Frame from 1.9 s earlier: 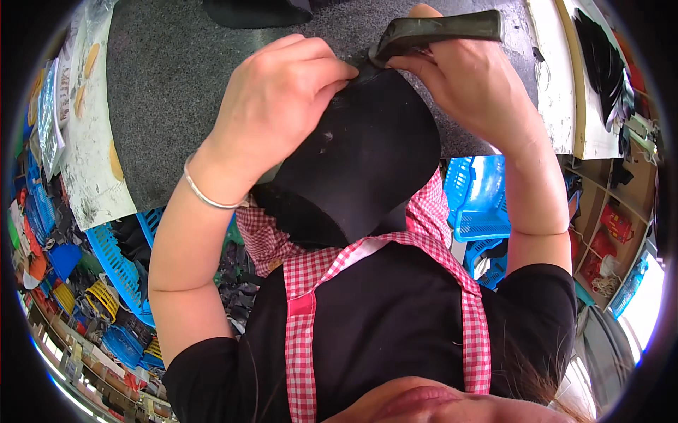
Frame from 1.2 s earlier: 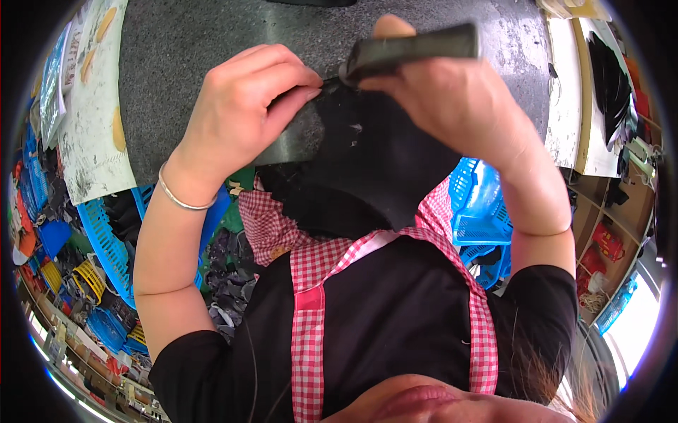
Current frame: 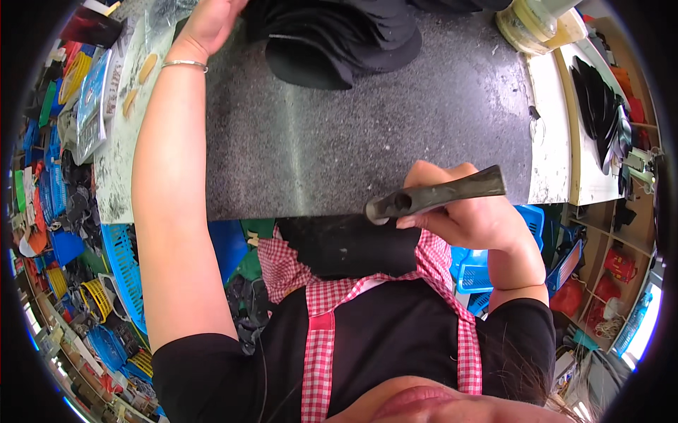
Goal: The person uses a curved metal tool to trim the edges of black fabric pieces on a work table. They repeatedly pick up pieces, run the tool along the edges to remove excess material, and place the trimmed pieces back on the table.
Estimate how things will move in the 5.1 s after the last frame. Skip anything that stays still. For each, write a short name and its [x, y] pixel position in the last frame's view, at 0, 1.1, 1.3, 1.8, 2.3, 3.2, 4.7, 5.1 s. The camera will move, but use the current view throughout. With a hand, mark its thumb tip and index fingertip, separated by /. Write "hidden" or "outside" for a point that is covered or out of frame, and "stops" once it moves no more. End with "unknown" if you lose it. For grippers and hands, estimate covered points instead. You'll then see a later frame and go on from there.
curved metal hammer: [436, 195] [458, 152] [478, 158] [474, 148] [452, 152] [390, 129] [492, 120] [451, 161]
black fabric piece: hidden [391, 218] [392, 219] [398, 215] [384, 218] [366, 219] [359, 244] hidden
black fabric piece: hidden hidden hidden hidden hidden hidden [398, 147] [383, 215]
left hand: outside [393, 182]/[393, 135] [392, 179]/[400, 134] [395, 158]/[408, 149] [375, 159]/[384, 153] [324, 176]/[327, 162] [350, 168]/[358, 171] [375, 177]/[380, 138]
right hand: [401, 226]/[415, 206] [423, 163]/[440, 148] [442, 164]/[453, 154] [442, 160]/[452, 147] [427, 157]/[436, 147] [359, 155]/[372, 138] [446, 150]/[457, 136] [420, 177]/[429, 160]

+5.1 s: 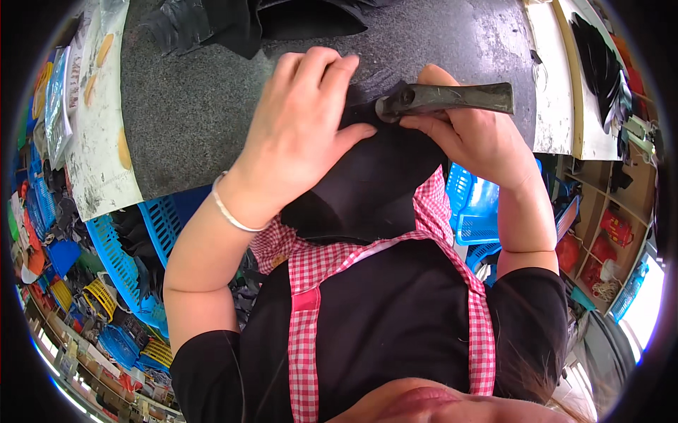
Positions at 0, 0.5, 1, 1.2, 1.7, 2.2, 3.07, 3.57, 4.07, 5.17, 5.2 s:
curved metal hammer: [446, 97] [454, 73] [447, 53] [435, 70] [382, 63] [341, 62] hidden hidden hidden [457, 87] [459, 85]
black fabric piece: [371, 164] [384, 149] [372, 147] [361, 153] [346, 161] [348, 181] [331, 211] [331, 211] [331, 211] hidden hidden
black fabric piece: hidden hidden hidden hidden hidden hidden hidden hidden [390, 129] [382, 181] [381, 181]
left hand: [357, 121]/[358, 73] [362, 98]/[373, 79] [346, 101]/[362, 90] [334, 105]/[345, 96] [296, 121]/[296, 111] [331, 211]/[355, 183] outside outside [319, 157]/[360, 125] [359, 112]/[378, 98] [359, 111]/[378, 98]
right hand: [411, 117]/[420, 97] [415, 90]/[426, 75] [409, 79]/[418, 62] [392, 91]/[405, 72] [342, 100]/[355, 70] [317, 110]/[311, 76] outside outside outside [415, 106]/[430, 90] [414, 103]/[429, 88]

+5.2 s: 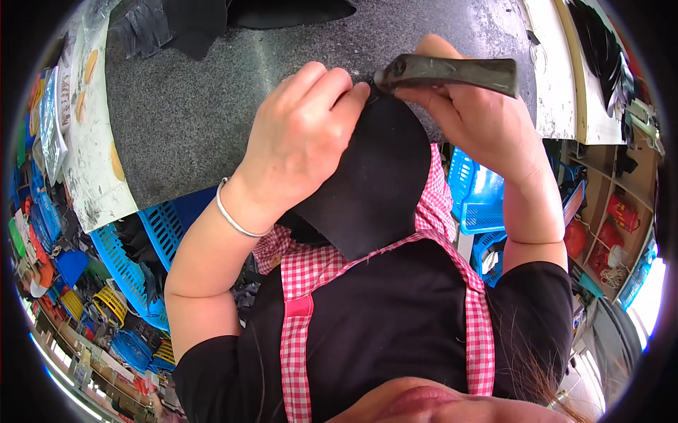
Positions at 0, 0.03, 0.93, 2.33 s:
curved metal hammer: [447, 71] [450, 69] [383, 87] hidden
black fabric piece: [369, 178] [368, 178] [343, 184] [330, 208]
left hand: [344, 105]/[363, 89] [344, 104]/[363, 89] [297, 129]/[299, 120] [203, 13]/[174, 6]
right hand: [402, 94]/[418, 76] [402, 92]/[417, 74] [346, 108]/[360, 86] outside

